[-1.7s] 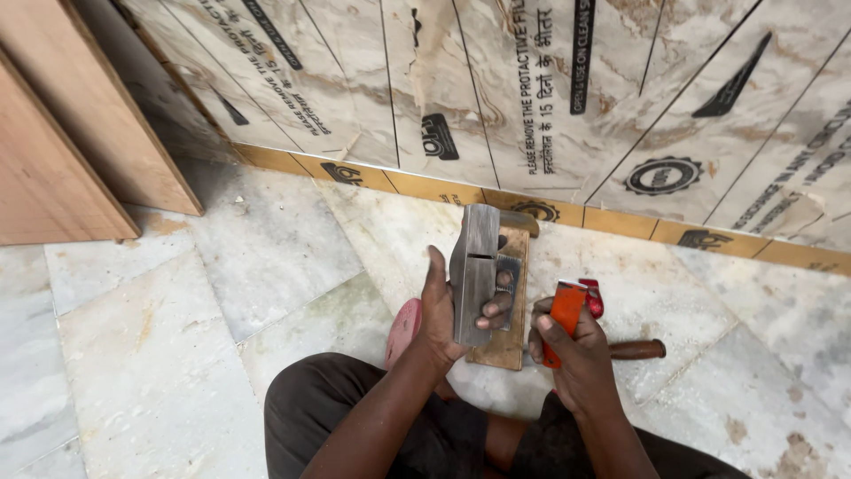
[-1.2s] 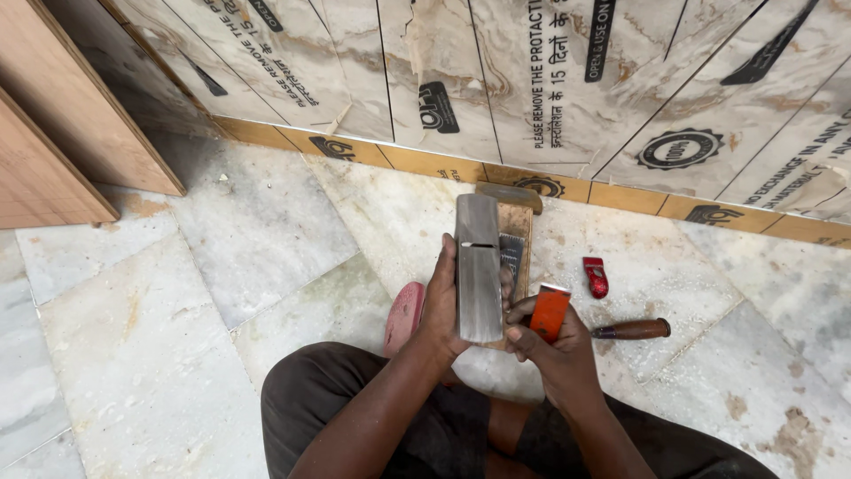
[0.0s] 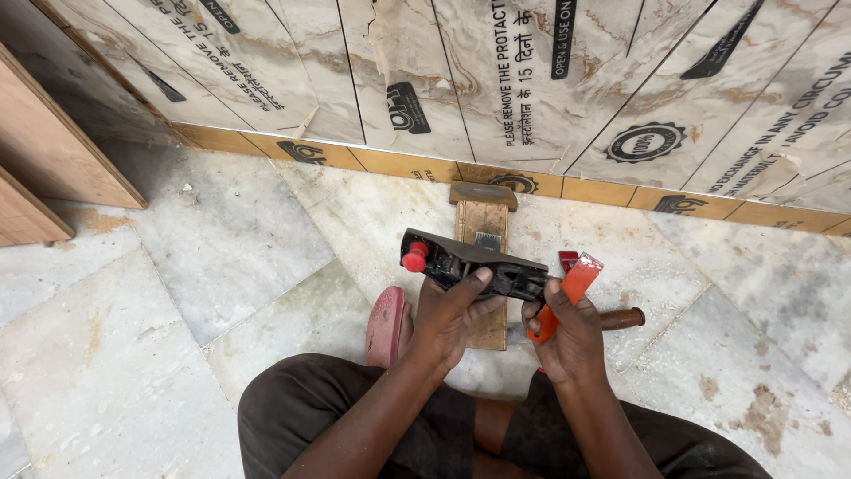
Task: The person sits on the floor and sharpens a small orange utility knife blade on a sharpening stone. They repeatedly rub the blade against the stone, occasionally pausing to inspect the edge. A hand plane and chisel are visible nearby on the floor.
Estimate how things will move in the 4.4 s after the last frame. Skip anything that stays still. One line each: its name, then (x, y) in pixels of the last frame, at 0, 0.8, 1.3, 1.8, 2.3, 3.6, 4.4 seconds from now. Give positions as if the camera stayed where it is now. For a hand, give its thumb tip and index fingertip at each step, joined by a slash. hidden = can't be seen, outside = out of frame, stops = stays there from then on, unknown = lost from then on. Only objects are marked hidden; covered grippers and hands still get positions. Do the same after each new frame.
black metal hand plane with red knob: (475, 266) (472, 263) (457, 256) (395, 212) (347, 219) (348, 249) (348, 249)
orange steel blade: (565, 295) (562, 292) (570, 293) (586, 286) (571, 288) (544, 299) (544, 305)
left hand: (485, 273)/(485, 259) (494, 278)/(487, 262) (491, 276)/(477, 253) (414, 222)/(388, 208) (335, 232)/(332, 226) (531, 282)/(536, 274) (532, 280)/(533, 276)
right hand: (553, 284)/(543, 284) (548, 282)/(542, 284) (565, 272)/(555, 282) (569, 270)/(568, 269) (554, 277)/(555, 268) (576, 273)/(528, 284) (572, 280)/(527, 291)

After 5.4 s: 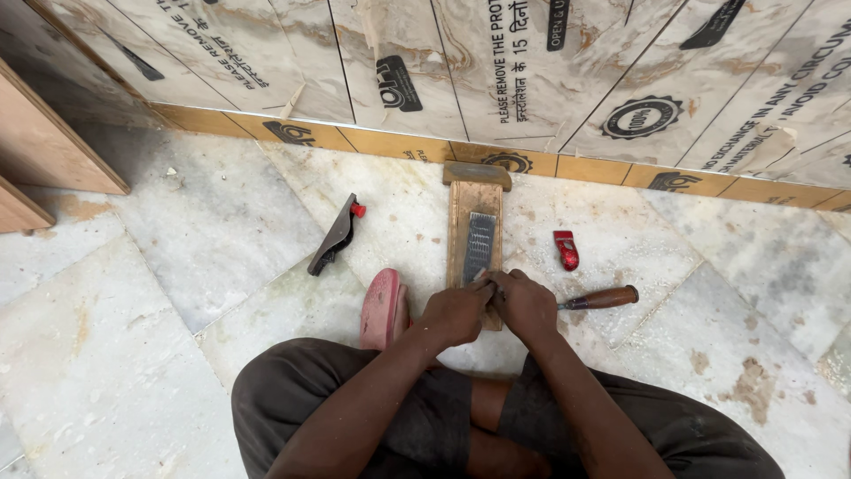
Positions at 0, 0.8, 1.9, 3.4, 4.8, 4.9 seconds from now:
left hand: (473, 318)/(491, 287) (465, 341)/(486, 290) (462, 323)/(482, 287) (466, 338)/(483, 285) (473, 318)/(484, 279) (464, 343)/(480, 295)

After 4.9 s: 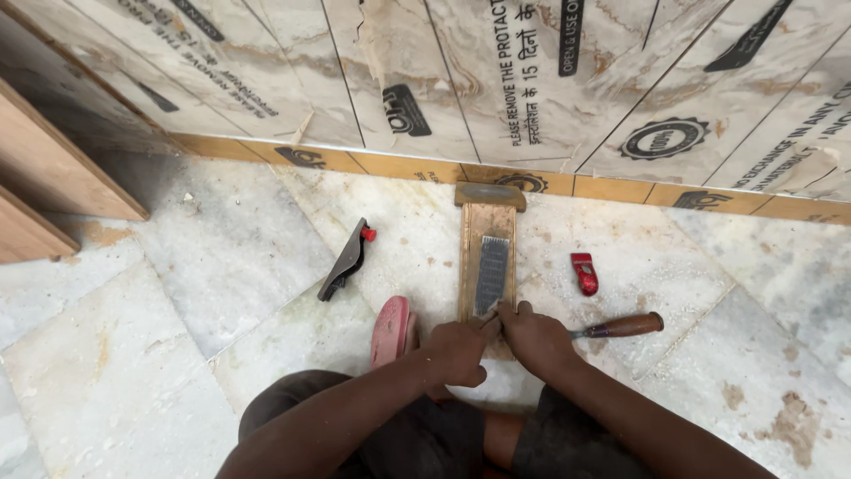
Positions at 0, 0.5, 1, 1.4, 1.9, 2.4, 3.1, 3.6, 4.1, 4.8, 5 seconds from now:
orange steel blade: (491, 313) (494, 309) (500, 313) hidden hidden hidden hidden hidden hidden hidden (568, 258)
left hand: (479, 372)/(495, 321) (480, 363)/(497, 322) (492, 371)/(505, 319) (496, 333)/(501, 302) (499, 331)/(500, 298) (498, 327)/(496, 290) (487, 350)/(492, 306) (494, 350)/(497, 309) (498, 341)/(498, 306) (526, 285)/(529, 246) (556, 279)/(538, 243)
right hand: (511, 323)/(509, 303) (509, 322)/(511, 299) (517, 321)/(514, 305) (514, 304)/(512, 286) (511, 298)/(510, 284) (509, 291)/(505, 278) (507, 309)/(505, 292) (511, 313)/(509, 295) (513, 309)/(511, 291) (533, 255)/(531, 244) (580, 240)/(558, 245)

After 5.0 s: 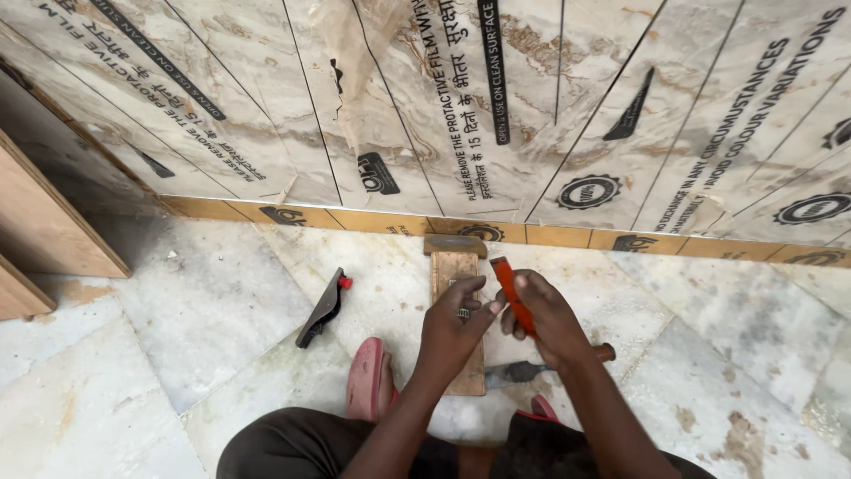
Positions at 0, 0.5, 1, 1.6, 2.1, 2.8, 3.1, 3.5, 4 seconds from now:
orange steel blade: (512, 295) (512, 370) (501, 354) (505, 351) (509, 346) (502, 347) stops
left hand: (499, 311)/(484, 282) (488, 355)/(496, 336) (471, 352)/(472, 325) (470, 357)/(482, 359) (498, 364)/(489, 346) (499, 360)/(491, 334) (479, 354)/(489, 336) (478, 349)/(488, 335) (497, 362)/(488, 334)
right hand: (519, 279)/(503, 285) (539, 335)/(491, 334) (528, 350)/(495, 337) (510, 383)/(539, 315) (524, 374)/(535, 331) (519, 373)/(529, 332) stops

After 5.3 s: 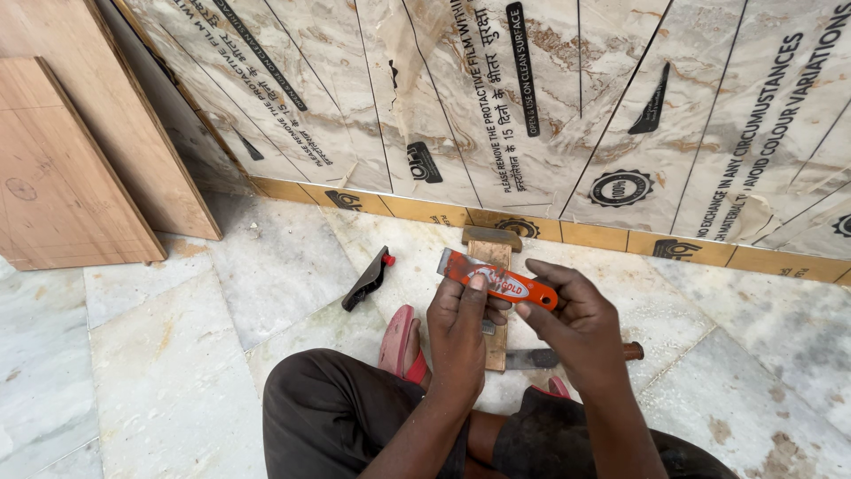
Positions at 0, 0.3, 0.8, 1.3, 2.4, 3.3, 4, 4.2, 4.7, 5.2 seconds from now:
orange steel blade: (499, 279) (504, 278) (491, 274) (489, 272) (492, 270) (498, 313) (516, 307) (512, 308) (512, 316) (510, 316)
left hand: (479, 279)/(494, 276) (483, 278)/(497, 270) (483, 275)/(493, 247) (485, 276)/(494, 248) (476, 275)/(486, 264) (498, 321)/(504, 321) (502, 328)/(504, 319) (498, 314)/(503, 308) (497, 303)/(496, 298) (495, 302)/(497, 298)
right hand: (523, 307)/(532, 267) (539, 302)/(546, 273) (534, 310)/(539, 304) (532, 307)/(536, 298) (547, 294)/(529, 279) (500, 327)/(503, 297) (510, 317)/(518, 296) (510, 319)/(516, 297) (521, 309)/(504, 307) (520, 310)/(504, 307)

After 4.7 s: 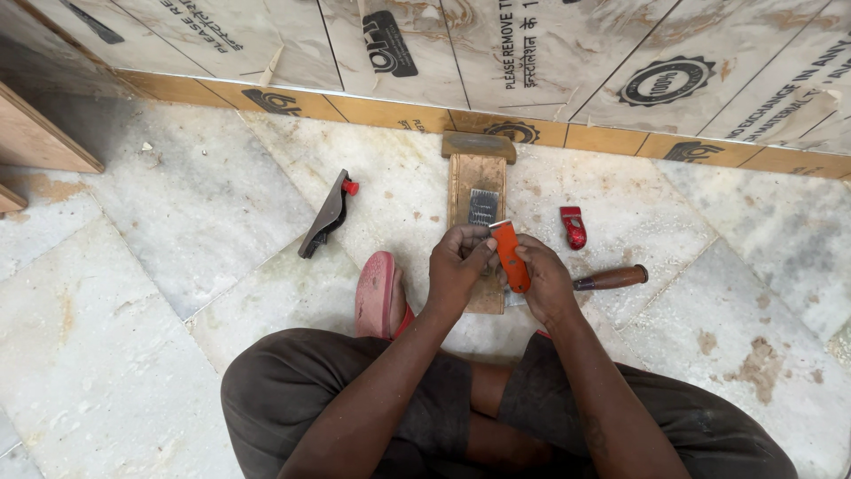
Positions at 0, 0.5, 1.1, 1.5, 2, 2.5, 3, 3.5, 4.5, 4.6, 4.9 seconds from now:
orange steel blade: (511, 255) (509, 257) (495, 253) (485, 259) (480, 253) (469, 260) (473, 257) (469, 259) (469, 257) hidden hidden
left hand: (492, 242)/(489, 234) (491, 243)/(492, 236) (475, 258)/(474, 240) (463, 298)/(481, 254) (446, 286)/(467, 256) (432, 290)/(467, 253) (434, 285)/(461, 257) (435, 280)/(464, 253) (452, 303)/(466, 252) (454, 290)/(466, 240) (444, 294)/(461, 246)
right hand: (521, 245)/(498, 242) (520, 248)/(497, 243) (497, 268)/(498, 243) (489, 268)/(488, 252) (484, 260)/(487, 252) (475, 263)/(479, 254) (478, 266)/(481, 255) (476, 264)/(479, 253) (480, 264)/(481, 251) (481, 251)/(482, 240) (481, 250)/(483, 241)

